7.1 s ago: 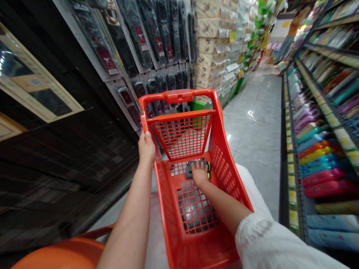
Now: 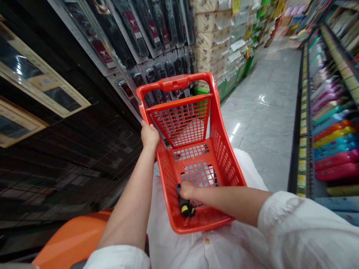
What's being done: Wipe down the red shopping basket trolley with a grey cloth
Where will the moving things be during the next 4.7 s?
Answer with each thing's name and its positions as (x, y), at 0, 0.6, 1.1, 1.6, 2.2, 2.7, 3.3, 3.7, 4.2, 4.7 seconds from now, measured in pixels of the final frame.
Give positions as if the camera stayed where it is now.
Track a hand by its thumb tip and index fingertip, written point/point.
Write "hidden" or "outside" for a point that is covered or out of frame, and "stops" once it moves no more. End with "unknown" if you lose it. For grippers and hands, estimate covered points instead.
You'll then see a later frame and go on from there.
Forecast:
grey cloth with yellow trim: (185, 203) (174, 184) (181, 171) (191, 202) (184, 180) (213, 204) (195, 212) (206, 221) (232, 201) hidden
right hand: (177, 194)/(175, 196) (176, 193)/(169, 189) (191, 173)/(185, 173) (196, 213)/(191, 217) (189, 186)/(183, 185) (215, 206)/(213, 211) (188, 219)/(184, 219) (216, 219)/(201, 229) (226, 194)/(223, 201) unknown

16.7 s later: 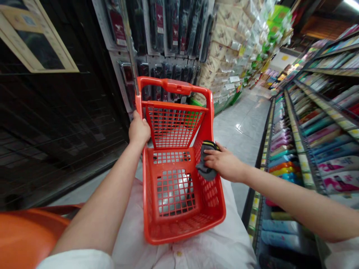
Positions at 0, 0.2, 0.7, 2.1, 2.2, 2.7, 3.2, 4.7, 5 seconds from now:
red shopping basket trolley: (178, 160) (175, 160) (169, 158) (167, 148) (167, 147) (164, 142) (164, 141) (164, 136) (160, 135)
grey cloth with yellow trim: (207, 161) (208, 195) (200, 168) (192, 138) (189, 137) (185, 140) (192, 130) (207, 122) (199, 129)
left hand: (145, 121)/(141, 114) (144, 118)/(142, 111) (142, 112)/(142, 105) (176, 181)/(176, 178) (171, 180)/(171, 177) (163, 180)/(160, 171) (154, 169)/(146, 172) (138, 160)/(129, 159) (179, 140)/(169, 142)
right hand: (211, 168)/(206, 172) (215, 198)/(207, 201) (207, 174)/(196, 171) (193, 142)/(189, 139) (191, 142)/(187, 139) (191, 146)/(181, 136) (196, 132)/(186, 128) (207, 121)/(201, 116) (205, 132)/(193, 123)

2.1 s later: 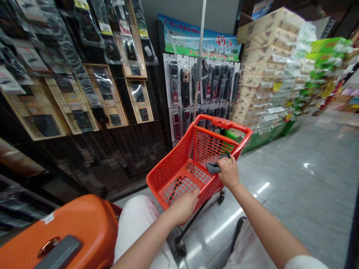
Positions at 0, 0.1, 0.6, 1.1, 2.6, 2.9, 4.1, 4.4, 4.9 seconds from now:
red shopping basket trolley: (195, 169) (195, 168) (194, 164) (193, 163) (194, 159) (191, 158) (193, 159) (194, 160) (196, 162)
grey cloth with yellow trim: (218, 164) (215, 163) (211, 165) (218, 157) (232, 150) (223, 157) (255, 141) (229, 154) (231, 154)
left hand: (198, 200)/(199, 198) (194, 197)/(195, 196) (189, 196)/(187, 188) (184, 185)/(178, 187) (174, 175)/(169, 173) (205, 164)/(198, 165) unknown
right hand: (219, 168)/(215, 165) (217, 168)/(213, 164) (216, 172)/(207, 161) (221, 159)/(213, 154) (232, 150)/(226, 145) (228, 159)/(218, 151) (254, 137)/(254, 133) (230, 160)/(233, 146) (234, 160)/(226, 148)

